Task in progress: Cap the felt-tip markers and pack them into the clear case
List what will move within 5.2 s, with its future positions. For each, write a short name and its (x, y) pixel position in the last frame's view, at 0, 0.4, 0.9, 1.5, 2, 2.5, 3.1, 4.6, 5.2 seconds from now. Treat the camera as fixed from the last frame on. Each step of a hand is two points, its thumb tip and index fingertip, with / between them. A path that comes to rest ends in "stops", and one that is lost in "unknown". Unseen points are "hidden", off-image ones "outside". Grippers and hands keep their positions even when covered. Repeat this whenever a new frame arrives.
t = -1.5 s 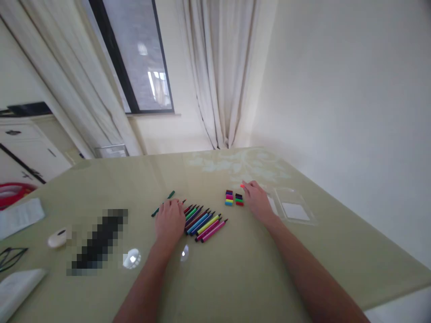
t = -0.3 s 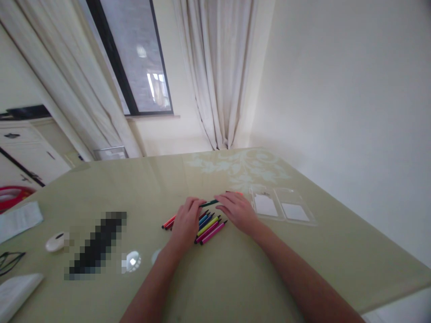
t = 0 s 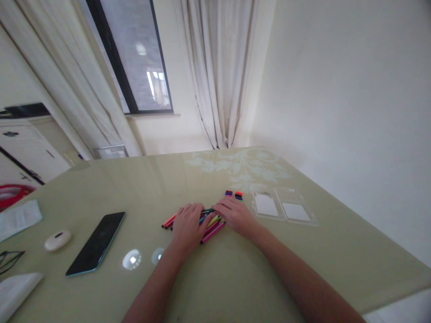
dark green marker: (204, 212) (196, 214) hidden hidden hidden hidden hidden hidden (163, 199)
pink marker: (213, 232) (213, 232) (213, 232) (211, 224) (196, 216) (190, 211) (188, 210) (192, 213) (197, 215)
yellow marker: (212, 222) (212, 222) (212, 222) (208, 219) hidden hidden hidden (188, 208) hidden
dark green marker cap: (215, 203) (215, 205) (236, 202) (237, 203) (238, 203) (237, 204) hidden hidden hidden
left hand: (212, 213)/(204, 216) (209, 208)/(197, 220) (183, 203)/(175, 210) (216, 221)/(193, 203) (201, 213)/(179, 199) (194, 208)/(175, 194) (192, 209)/(174, 194) (185, 202)/(184, 198) (200, 213)/(197, 216)
right hand: (216, 211)/(212, 210) (220, 206)/(214, 205) (240, 205)/(238, 204) (242, 205)/(240, 205) (239, 204)/(242, 197) (245, 189)/(245, 190) (220, 199)/(226, 185) (235, 184)/(232, 179) (224, 192)/(223, 194)

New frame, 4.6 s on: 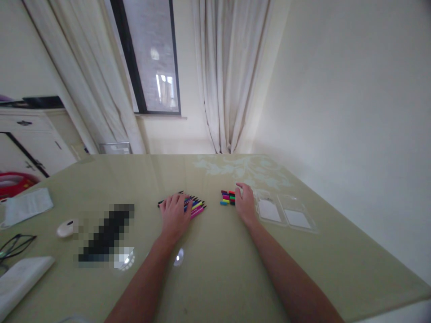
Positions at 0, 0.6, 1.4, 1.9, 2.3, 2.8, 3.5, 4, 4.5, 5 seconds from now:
pink marker: (197, 213) (202, 215) (204, 217) (204, 216) (204, 216) (204, 216) (203, 212) (202, 209) (206, 210) (214, 212)
pink marker cap: (228, 199) (228, 199) (228, 199) (228, 199) (228, 199) (228, 199) (227, 195) (221, 214) (220, 208) (220, 212)
left hand: (190, 201)/(189, 198) (204, 214)/(201, 216) (208, 214)/(203, 219) (208, 214)/(203, 218) (208, 214)/(203, 218) (208, 213)/(203, 218) (206, 210)/(202, 213) (203, 210)/(204, 209) (208, 210)/(208, 210) (211, 213)/(211, 214)
right hand: (239, 188)/(236, 183) (227, 195)/(227, 197) (228, 194)/(226, 195) (228, 194)/(225, 196) (228, 195)/(225, 196) (228, 194)/(225, 197) (227, 193)/(224, 198) (222, 212)/(222, 215) (223, 208)/(222, 206) (221, 210)/(220, 211)

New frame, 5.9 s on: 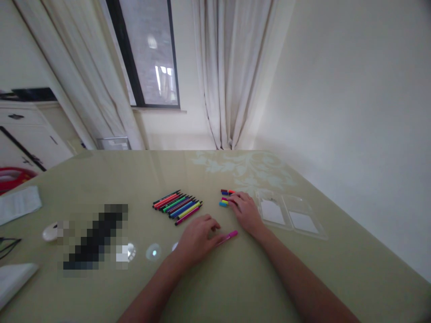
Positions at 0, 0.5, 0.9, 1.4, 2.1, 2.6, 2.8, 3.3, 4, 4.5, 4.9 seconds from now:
dark magenta marker: (189, 215) (196, 212) (201, 211) (204, 210) (215, 223) (213, 239) stops
yellow marker: (190, 210) (190, 210) (190, 210) (190, 210) (190, 210) (197, 208) (197, 211) (201, 207) (210, 212) (210, 226) (209, 235)
dark magenta marker cap: (226, 198) (227, 200) (227, 199) (220, 206) hidden hidden hidden hidden hidden hidden hidden
yellow marker cap: (224, 202) (224, 202) (224, 202) (224, 202) (224, 202) (224, 205) (224, 206) (222, 203) (219, 210) hidden hidden
left hand: (222, 234)/(219, 232) (196, 213)/(193, 215) (199, 213)/(199, 214) (204, 212)/(203, 211) (215, 224)/(215, 224) (198, 212)/(200, 214) (193, 213)/(193, 213) (198, 209)/(198, 208) (203, 213)/(204, 215) (206, 230)/(204, 230) (196, 213)/(196, 216)
right hand: (229, 201)/(225, 200) (229, 202)/(226, 203) (228, 201)/(225, 199) (223, 207)/(219, 205) (229, 200)/(224, 200) (227, 205)/(226, 208) (226, 207)/(226, 208) (223, 205)/(223, 203) (222, 208)/(219, 209) (226, 204)/(221, 205) (236, 196)/(231, 193)

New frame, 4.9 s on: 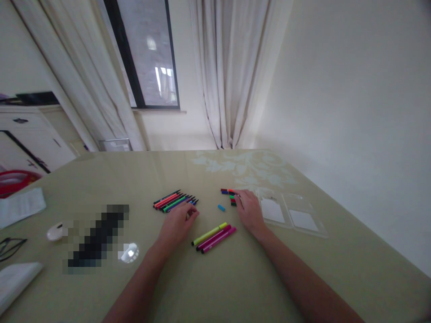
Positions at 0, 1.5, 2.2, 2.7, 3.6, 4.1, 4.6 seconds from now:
dark blue marker: (189, 206) (202, 207) (208, 212) (207, 228) stops
dark blue marker cap: (225, 192) (221, 201) (218, 209) hidden hidden hidden hidden
left hand: (196, 212)/(196, 216) (201, 209)/(202, 207) (204, 213)/(207, 212) (202, 215)/(199, 220) (196, 210)/(196, 209) (203, 211)/(204, 212) (204, 212)/(205, 211)
right hand: (236, 195)/(231, 192) (224, 203)/(220, 200) (219, 210)/(216, 208) (221, 205)/(222, 212) (222, 204)/(221, 203) (220, 208)/(217, 207) (222, 204)/(220, 206)

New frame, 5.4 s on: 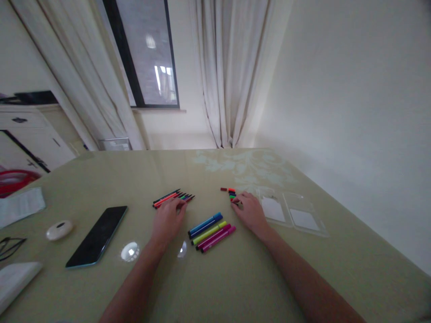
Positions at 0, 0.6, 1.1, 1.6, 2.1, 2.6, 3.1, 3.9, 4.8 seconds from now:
dark green marker: (166, 196) (167, 195) (168, 187) (204, 198) (211, 203) (205, 208) (205, 219) stops
left hand: (184, 204)/(185, 205) (155, 198)/(156, 199) (163, 191)/(164, 188) (196, 202)/(196, 197) (203, 207)/(203, 202) (203, 207)/(204, 206) (204, 217)/(204, 220) (166, 201)/(166, 204) (171, 196)/(176, 197)
right hand: (234, 203)/(233, 204) (232, 204)/(230, 204) (229, 201)/(228, 201) (228, 199)/(228, 197) (226, 202)/(225, 200) (226, 200)/(222, 198) (234, 201)/(232, 200) (230, 199)/(227, 198) (226, 201)/(224, 199)

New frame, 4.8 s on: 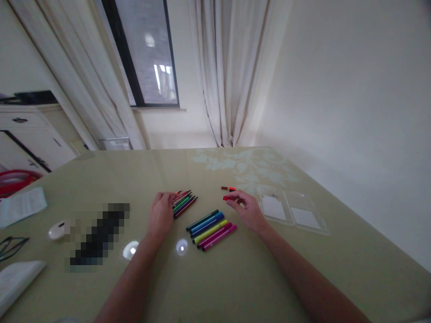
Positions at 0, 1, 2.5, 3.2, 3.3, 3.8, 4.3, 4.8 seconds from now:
red marker: (176, 198) (206, 199) (208, 213) stops
brown marker: (186, 207) hidden hidden (197, 202) (202, 204) (211, 208) (211, 209) (201, 215)
brown marker cap: (224, 188) (224, 188) (224, 188) (228, 200) (227, 199) (223, 205) hidden hidden
left hand: (171, 195)/(177, 196) (201, 201)/(200, 198) (204, 214)/(205, 216) (193, 204)/(195, 204) (198, 205)/(201, 205) (205, 209)/(207, 210) (209, 210)/(211, 211) (198, 211)/(198, 215)
right hand: (227, 200)/(225, 198) (228, 199)/(226, 195) (227, 189)/(223, 186) (226, 201)/(224, 200) (226, 201)/(224, 200) (221, 206)/(218, 205) (223, 204)/(220, 204) (235, 200)/(231, 196)

